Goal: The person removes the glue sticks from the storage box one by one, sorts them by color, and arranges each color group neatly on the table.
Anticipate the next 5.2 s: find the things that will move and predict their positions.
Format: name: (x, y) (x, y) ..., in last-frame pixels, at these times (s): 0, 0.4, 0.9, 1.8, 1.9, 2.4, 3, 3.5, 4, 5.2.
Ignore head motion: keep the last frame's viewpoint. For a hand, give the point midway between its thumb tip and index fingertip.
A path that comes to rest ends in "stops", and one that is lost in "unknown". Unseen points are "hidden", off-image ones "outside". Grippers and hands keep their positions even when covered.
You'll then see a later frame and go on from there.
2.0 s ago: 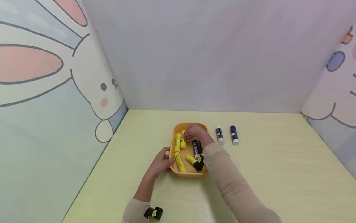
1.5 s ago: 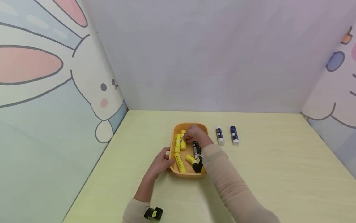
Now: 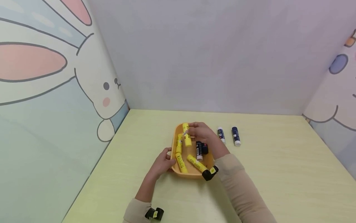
yellow glue stick: (187, 134) (190, 134) (192, 140) (202, 146) (204, 146) (211, 149) (221, 154) (225, 156) stops
right hand: (187, 128) (190, 129) (193, 134) (203, 141) (205, 141) (213, 143) (222, 148) (226, 151) (226, 154) (228, 156)

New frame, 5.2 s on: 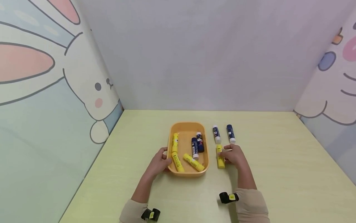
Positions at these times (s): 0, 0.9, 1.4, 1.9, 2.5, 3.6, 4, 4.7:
right hand: (223, 153) (217, 139) (204, 130) (194, 129) (186, 134) (177, 140) stops

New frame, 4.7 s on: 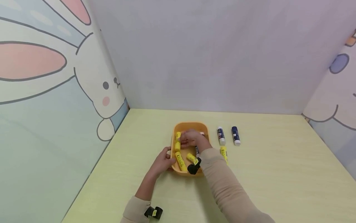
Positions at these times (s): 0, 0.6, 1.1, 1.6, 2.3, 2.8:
yellow glue stick: (178, 141) (179, 140) (180, 139) (182, 141) (187, 145) (195, 147)
right hand: (179, 138) (179, 136) (181, 135) (182, 136) (188, 140) (196, 142)

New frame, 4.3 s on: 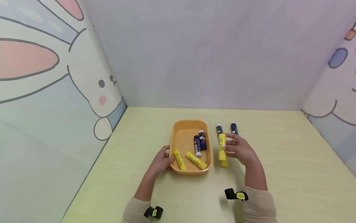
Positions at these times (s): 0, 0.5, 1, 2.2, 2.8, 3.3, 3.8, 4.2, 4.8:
yellow glue stick: (222, 147) (232, 148) (240, 152) (241, 155) stops
right hand: (226, 142) (235, 143) (244, 148) (245, 152) stops

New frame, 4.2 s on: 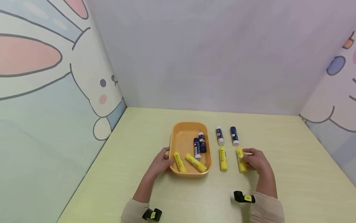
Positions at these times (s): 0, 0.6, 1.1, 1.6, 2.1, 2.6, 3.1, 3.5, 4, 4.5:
blue glue stick with white end: (197, 149) (197, 149) (197, 149) (197, 149) (197, 149) (197, 150) (192, 149) (189, 145) (180, 139) (179, 139)
right hand: (245, 157) (244, 157) (245, 149) (233, 136) (209, 133) (193, 138) (189, 138) (187, 135) (187, 137) (180, 137)

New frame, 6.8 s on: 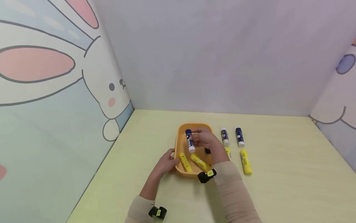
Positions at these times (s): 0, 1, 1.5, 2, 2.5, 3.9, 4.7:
blue glue stick with white end: (190, 141) (209, 138) (232, 138) (247, 139) (255, 141) stops
right hand: (190, 135) (211, 132) (235, 133) (251, 133) (260, 135) stops

